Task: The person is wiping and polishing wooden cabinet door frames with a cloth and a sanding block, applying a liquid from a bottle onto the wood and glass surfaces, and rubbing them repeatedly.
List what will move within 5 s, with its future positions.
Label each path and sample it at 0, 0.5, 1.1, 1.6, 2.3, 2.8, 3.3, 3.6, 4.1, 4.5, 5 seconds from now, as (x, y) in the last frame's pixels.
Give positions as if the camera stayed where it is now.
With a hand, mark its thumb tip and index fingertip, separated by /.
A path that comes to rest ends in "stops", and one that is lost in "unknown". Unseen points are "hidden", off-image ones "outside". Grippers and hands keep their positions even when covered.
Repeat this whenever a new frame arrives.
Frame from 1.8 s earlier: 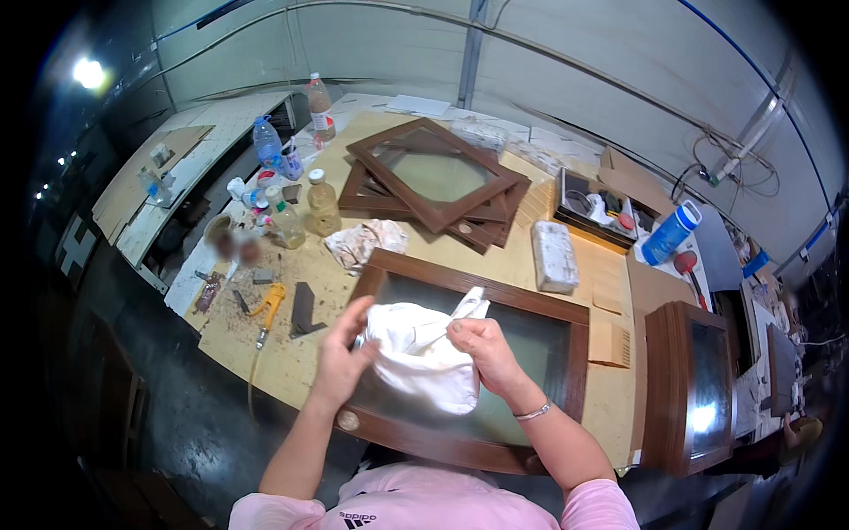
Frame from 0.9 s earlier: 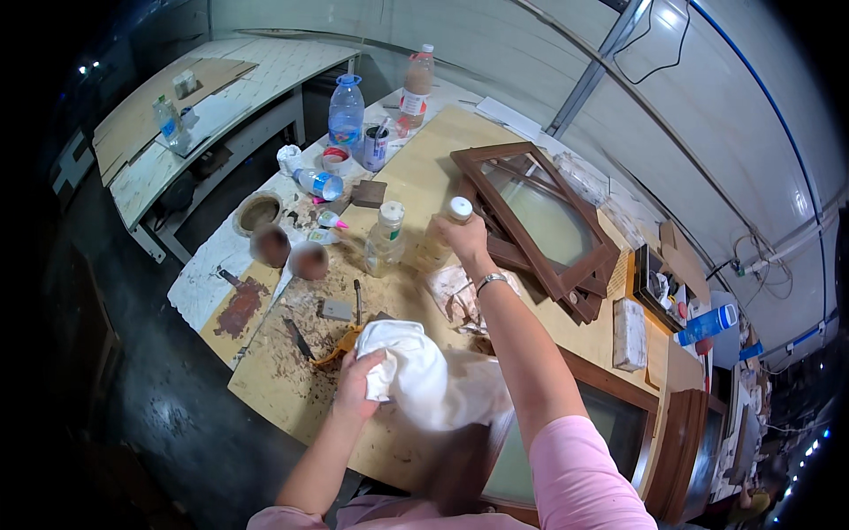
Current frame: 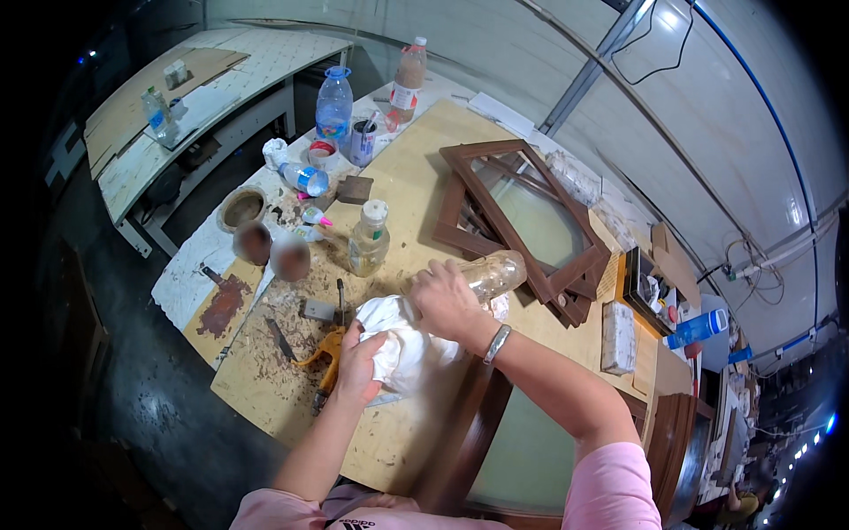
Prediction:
white cloth: (402, 344) (401, 348) (411, 379) (503, 357) (611, 423) (615, 398) (599, 467) (597, 472) (604, 393) (590, 439) (578, 477)
bottle of yellow liquid: (475, 281) (465, 274) (425, 247) (411, 241) stops
wooden cabinet door with glass pane: (541, 448) (541, 448) (541, 448) (520, 442) (526, 443) (537, 452) (536, 437) (538, 437) (540, 438) (541, 437) (534, 435)
left hand: (386, 335)/(380, 307) (387, 349)/(385, 316) (399, 390)/(403, 356) (549, 388)/(560, 364) (584, 464)/(603, 464) (612, 411)/(625, 414) (582, 485)/(586, 487) (567, 518)/(575, 519) (584, 423)/(596, 421) (560, 480)/(576, 481) (540, 504)/(545, 506)
right hand: (421, 313)/(425, 300) (420, 281)/(424, 271) (445, 250)/(462, 223) (623, 424)/(624, 431) (638, 426)/(613, 439) (640, 426)/(613, 435) (632, 424)/(612, 435) stops

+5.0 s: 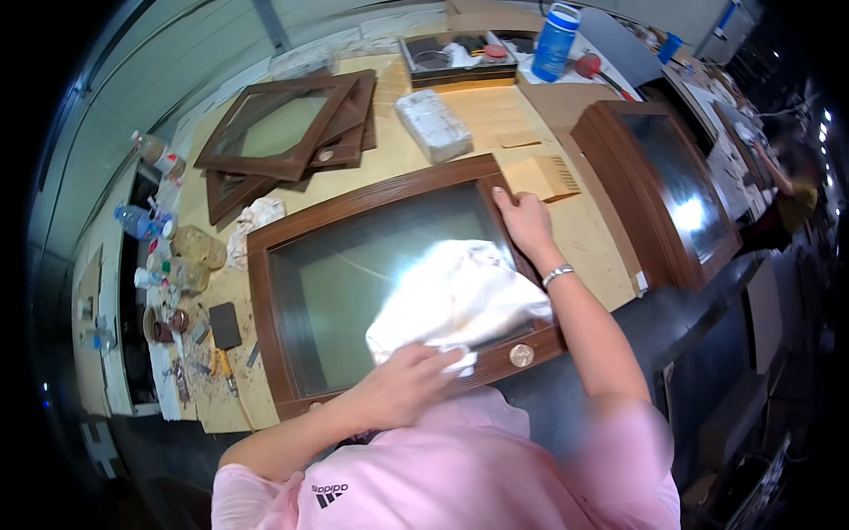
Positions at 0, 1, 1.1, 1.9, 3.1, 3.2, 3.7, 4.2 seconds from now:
white cloth: (448, 302) (264, 313) (254, 299) (252, 322) (223, 376) (224, 381) (393, 372) (278, 372)
wooden cabinet door with glass pane: (395, 285) (373, 295) (373, 294) (388, 314) (368, 281) (371, 289) (378, 291) (374, 302)
left hand: (410, 363)/(427, 361) (259, 322)/(265, 301) (260, 316)/(265, 293) (250, 327)/(252, 299) (201, 348)/(209, 344) (200, 354)/(209, 350) (419, 403)/(432, 386) (279, 392)/(279, 379)
right hand: (495, 190)/(512, 212) (449, 403)/(429, 371) (449, 398)/(430, 370) (477, 402)/(459, 382) (362, 174)/(388, 170) (364, 186)/(389, 175) (368, 218)/(379, 194) (369, 216)/(380, 194)

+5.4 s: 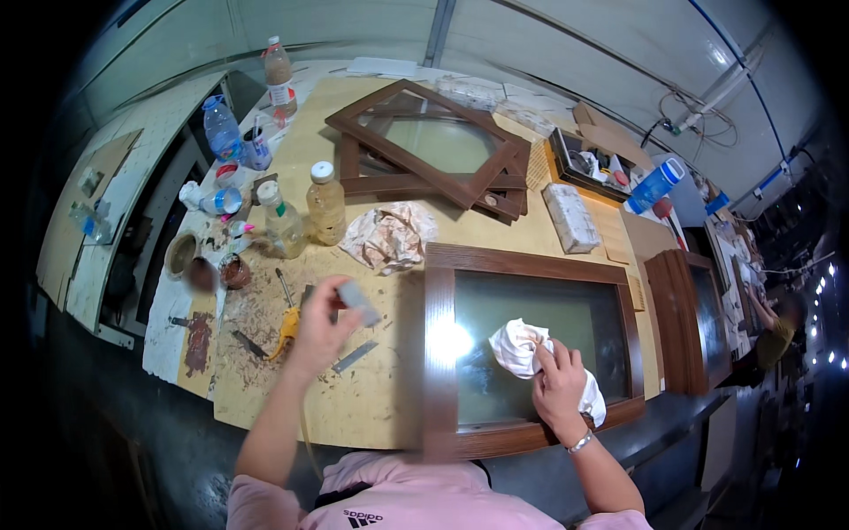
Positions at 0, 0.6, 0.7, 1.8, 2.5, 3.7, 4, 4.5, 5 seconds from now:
white cloth: (533, 358) (527, 353) (531, 353) (530, 348) (458, 471) (375, 435) (382, 423) (496, 343) (488, 342)
small gray sanding block: (357, 302) (403, 226) (407, 250) (403, 468) (482, 409) (528, 379) (526, 387) (567, 409) (644, 421)
left hand: (354, 312)/(344, 281) (414, 237)/(401, 217) (415, 249)/(404, 232) (411, 471)/(399, 453) (452, 460)/(441, 420) (382, 438)/(379, 413) (364, 436)/(382, 425) (484, 352)/(500, 332) (474, 351)/(489, 330)
right hand: (547, 372)/(539, 347) (537, 369)/(534, 343) (538, 371)/(536, 345) (540, 364)/(537, 340) (470, 437)/(463, 412) (516, 395)/(514, 376) (512, 398)/(515, 372) (566, 425)/(569, 395) (638, 421)/(647, 413)

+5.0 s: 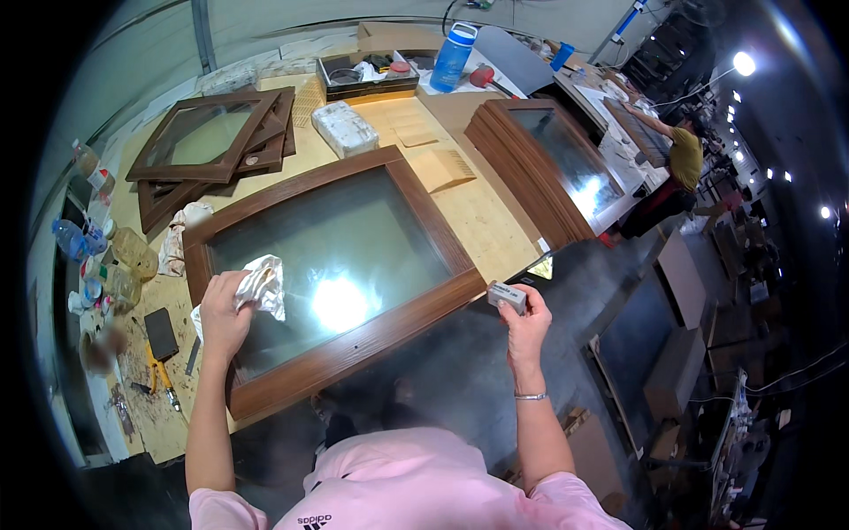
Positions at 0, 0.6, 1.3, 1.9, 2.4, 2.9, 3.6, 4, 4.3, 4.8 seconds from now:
white cloth: (255, 289) (263, 287) (264, 294) (269, 281) (295, 311) (433, 283) (217, 429) (363, 318) (369, 312) (366, 304)
small gray sanding block: (507, 297) (428, 332) (274, 425) (295, 395) (462, 291) (491, 217) (434, 224) (435, 162) (395, 134) (409, 143)
left hand: (248, 303)/(248, 278) (256, 295)/(255, 273) (262, 297)/(263, 273) (258, 291)/(257, 268) (284, 331)/(292, 303) (422, 306)/(444, 279) (227, 442)/(212, 424) (357, 334)/(352, 305) (370, 327)/(370, 298) (368, 325)/(365, 296)
right hand: (499, 301)/(507, 287) (414, 341)/(421, 329) (272, 437)/(260, 413) (302, 405)/(296, 384) (452, 295)/(464, 287) (488, 220)/(497, 215) (435, 225)/(429, 219) (431, 164)/(432, 154) (393, 141)/(392, 130) (410, 152)/(405, 141)

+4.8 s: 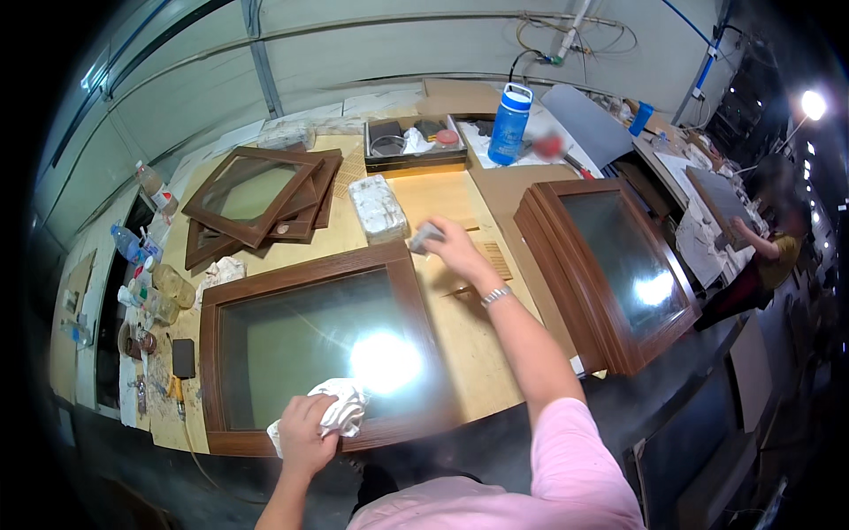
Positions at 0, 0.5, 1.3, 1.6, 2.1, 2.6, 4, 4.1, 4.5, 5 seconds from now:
white cloth: (334, 408) (332, 406) (414, 290) (442, 333) (442, 342) (441, 336) hidden hidden hidden hidden
small gray sanding block: (424, 238) (458, 376) (410, 440) (409, 449) (435, 427) (463, 401) (616, 310) stops
left hand: (332, 426)/(333, 401) (330, 425)/(330, 399) (409, 317)/(431, 304) (429, 356)/(455, 341) (429, 351)/(442, 331) (432, 351)/(441, 325) (408, 355)/(409, 328) (407, 355)/(406, 329) (416, 353)/(415, 328) (412, 352)/(413, 326)
right hand: (424, 248)/(420, 236) (466, 382)/(450, 373) (406, 453)/(416, 430) (406, 456)/(416, 434) (406, 431)/(418, 428) (460, 414)/(482, 392) (614, 319)/(619, 309) stops

